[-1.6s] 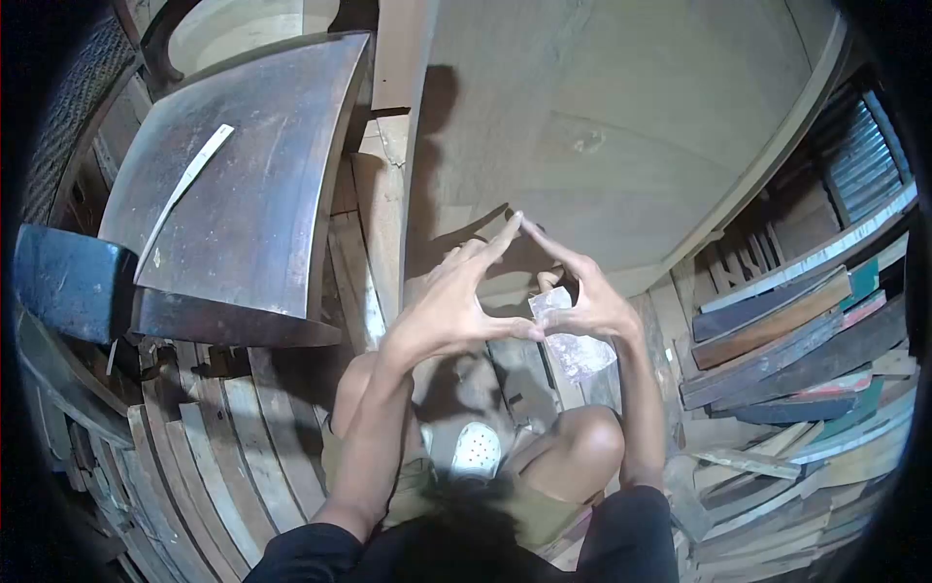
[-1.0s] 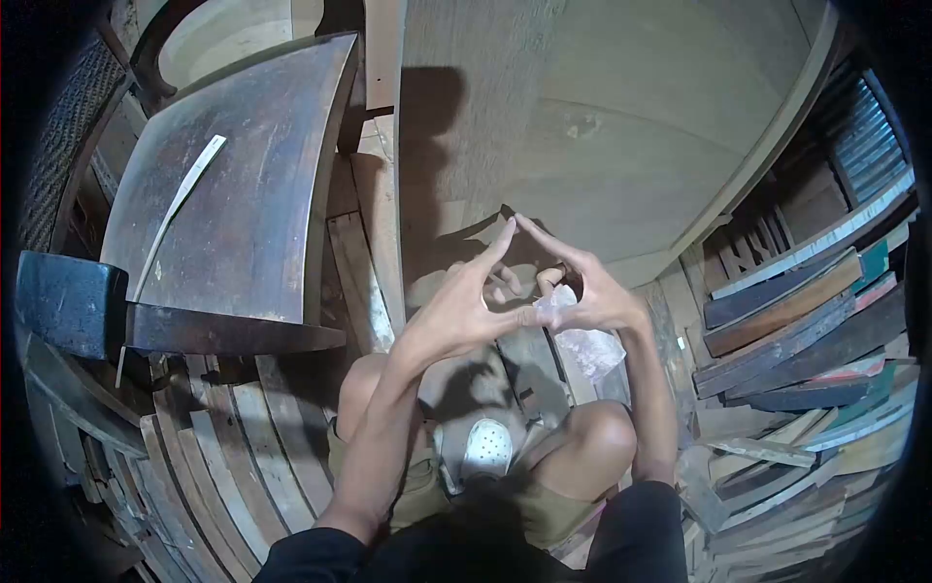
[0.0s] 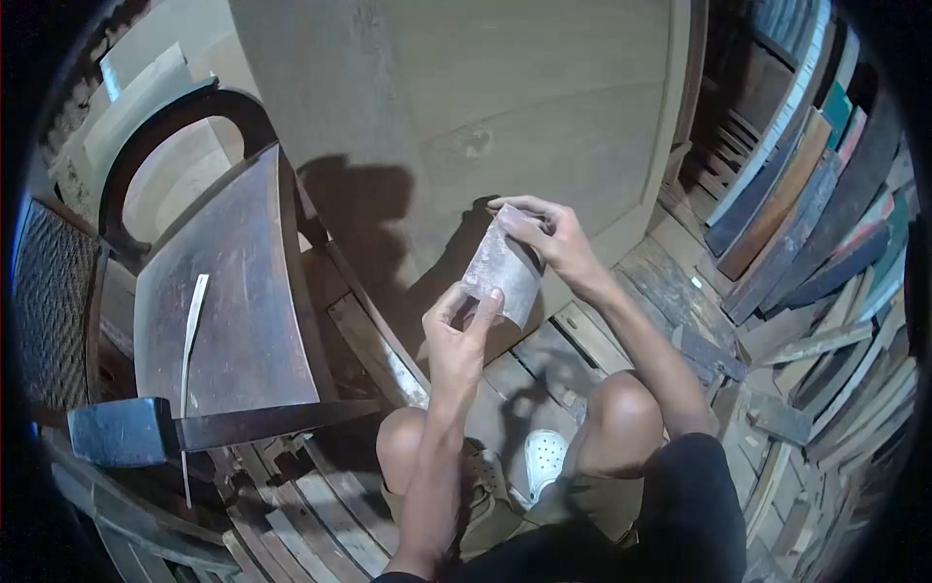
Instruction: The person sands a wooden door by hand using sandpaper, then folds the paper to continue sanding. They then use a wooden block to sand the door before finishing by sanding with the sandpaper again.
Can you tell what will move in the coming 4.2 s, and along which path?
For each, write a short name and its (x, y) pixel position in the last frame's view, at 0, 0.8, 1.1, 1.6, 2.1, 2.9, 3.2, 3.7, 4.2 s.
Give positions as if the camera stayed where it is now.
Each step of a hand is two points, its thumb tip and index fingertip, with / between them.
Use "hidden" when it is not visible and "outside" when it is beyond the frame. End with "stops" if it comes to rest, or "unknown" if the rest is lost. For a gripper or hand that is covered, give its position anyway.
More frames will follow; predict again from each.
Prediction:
sandpaper sheet with yellow backing: (504, 267) (290, 107) (300, 100) (304, 116) (316, 139) (336, 68) (353, 27) (381, 1) (347, 25)
left hand: (504, 290)/(502, 283) (465, 287)/(450, 266) (447, 286)/(438, 268) (443, 290)/(428, 268) (439, 289)/(424, 267) (431, 287)/(432, 267) (430, 286)/(430, 267) (433, 299)/(431, 272) (442, 300)/(434, 276)
right hand: (504, 221)/(493, 208) (322, 127)/(271, 120) (345, 94)/(288, 73) (349, 122)/(298, 121) (358, 126)/(305, 107) (356, 100)/(333, 63) (358, 71)/(340, 22) (376, 58)/(358, 8) (381, 68)/(340, 18)

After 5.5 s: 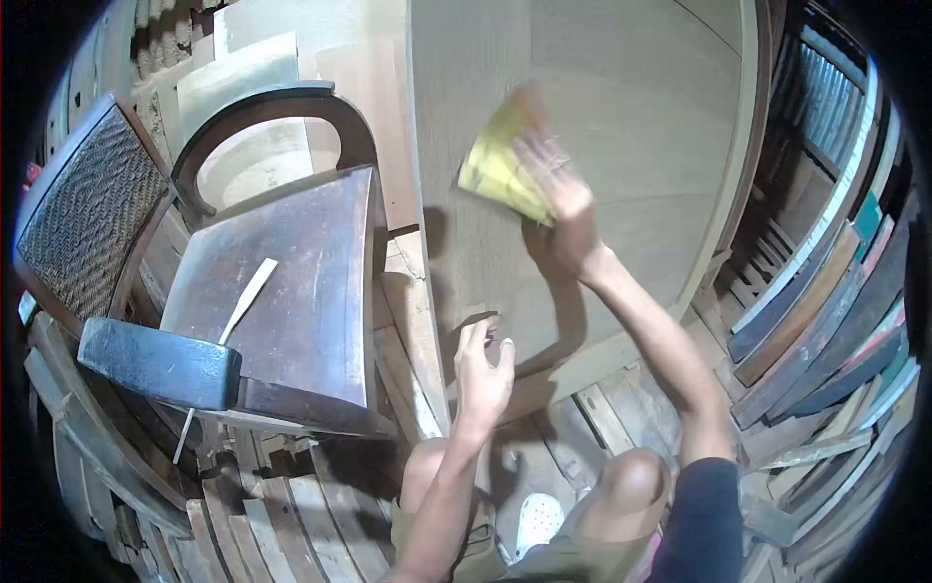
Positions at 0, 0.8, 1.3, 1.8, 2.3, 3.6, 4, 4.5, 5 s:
sandpaper sheet with yellow backing: (513, 157) (511, 303) (597, 351) (588, 364) (589, 360) (609, 346) (611, 352) (611, 360) (601, 354)
left hand: (505, 341)/(498, 318) (481, 339)/(486, 326) (565, 351)/(557, 342) (570, 364)/(566, 358) (574, 362)/(568, 350) (576, 368)/(567, 349) (578, 371)/(566, 353) (581, 371)/(575, 354) (580, 366)/(572, 358)
right hand: (531, 186)/(513, 151) (536, 326)/(520, 300) (607, 351)/(615, 330) (595, 360)/(601, 337) (591, 364)/(599, 328) (612, 350)/(630, 309) (614, 355)/(635, 310) (631, 352)/(612, 349) (606, 352)/(610, 324)

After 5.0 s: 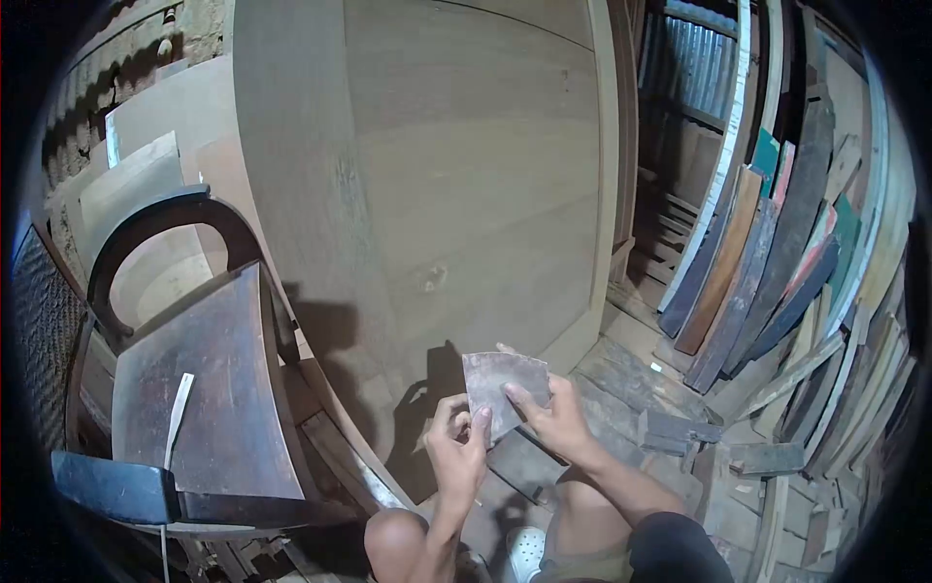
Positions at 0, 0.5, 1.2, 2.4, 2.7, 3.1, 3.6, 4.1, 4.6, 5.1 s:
sandpaper sheet with yellow backing: (504, 392) (508, 386) (514, 384) (298, 195) (302, 100) (279, 210) (268, 184) (307, 93) (333, 123) (298, 217)
left hand: (487, 410)/(478, 403) (482, 405)/(475, 393) (492, 408)/(479, 397) (363, 412)/(330, 405) (374, 403)/(333, 394) (363, 399)/(334, 387) stops
right hand: (505, 390)/(503, 361) (501, 387)/(496, 380) (510, 386)/(509, 372) (315, 201)/(273, 163) (304, 131)/(276, 89) (299, 201)/(260, 173) (283, 197)/(249, 164) (315, 128)/(299, 71) (334, 158)/(321, 118) (322, 210)/(291, 178)

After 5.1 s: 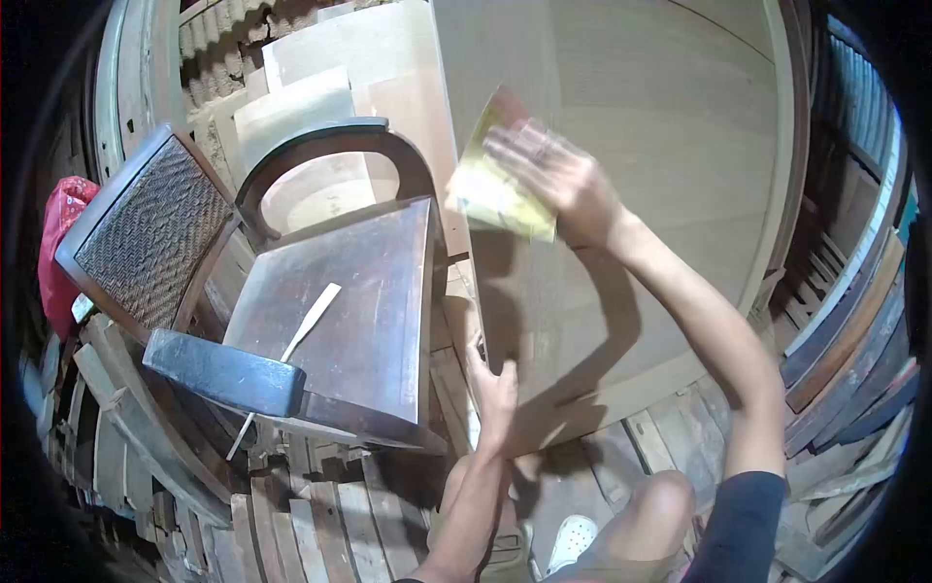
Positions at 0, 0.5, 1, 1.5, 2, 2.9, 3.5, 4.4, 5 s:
sandpaper sheet with yellow backing: (502, 171) (473, 154) (466, 72) outside outside (521, 168) (524, 208) (516, 225) (504, 250)
right hand: (525, 170)/(501, 133) (505, 146)/(481, 111) (501, 82)/(466, 49) (488, 2)/outside outside (540, 192)/(514, 162) (547, 212)/(519, 187) (540, 226)/(509, 206) (525, 250)/(491, 238)

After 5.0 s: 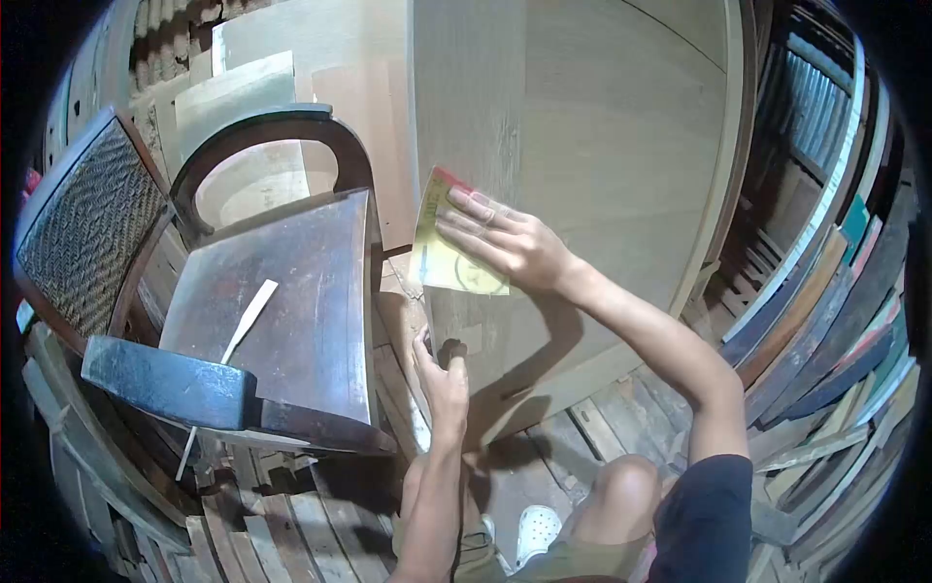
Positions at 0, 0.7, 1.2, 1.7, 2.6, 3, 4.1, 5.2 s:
sandpaper sheet with yellow backing: (457, 239) (495, 137) (463, 262) (476, 267) (602, 120) (648, 127) (655, 35) (568, 140)
left hand: (457, 346)/(431, 326) (453, 343)/(427, 324) (454, 343)/(432, 325) (412, 342)/(429, 325) (424, 341)/(429, 322) (434, 341)/(427, 329) (449, 334)/(417, 330) (450, 330)/(407, 332)
right hand: (477, 239)/(445, 226) (508, 155)/(492, 119) (482, 247)/(453, 237) (486, 265)/(467, 249) (580, 153)/(591, 115) (629, 146)/(631, 116) (626, 51)/(628, 31) (628, 127)/(639, 106)

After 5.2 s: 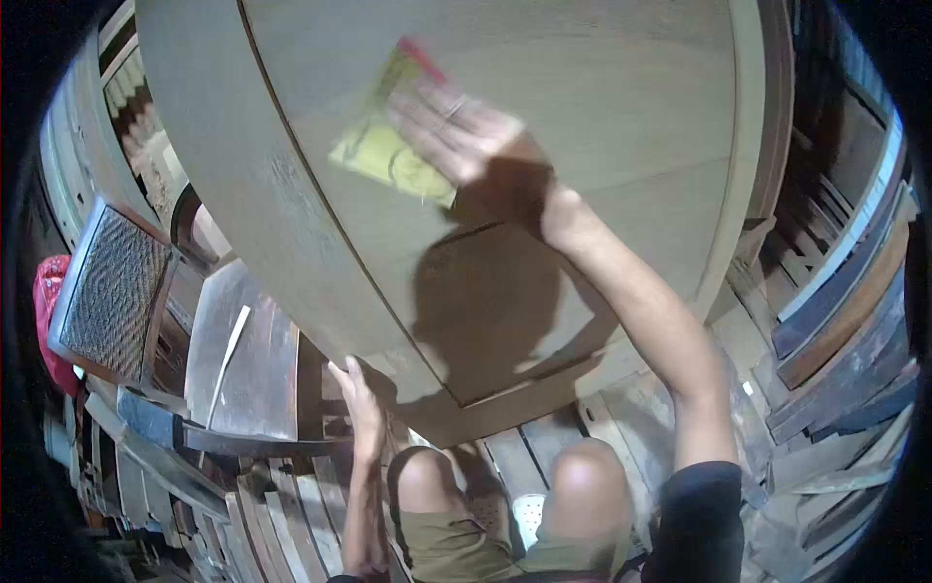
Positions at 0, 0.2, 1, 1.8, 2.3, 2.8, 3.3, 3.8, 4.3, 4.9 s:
sandpaper sheet with yellow backing: (396, 128) (593, 6) outside outside outside (706, 24) (317, 34) outside outside outside
left hand: (349, 361)/(332, 355) (361, 396)/(340, 367) (315, 346)/(313, 324) (319, 352)/(324, 338) (315, 350)/(325, 332) (323, 353)/(324, 334) (326, 354)/(319, 343) stops
right hand: (507, 66)/(510, 26) (552, 40)/outside (502, 26)/outside outside outside (708, 47)/(704, 31) (366, 33)/(320, 18) outside (708, 4)/(709, 7) outside

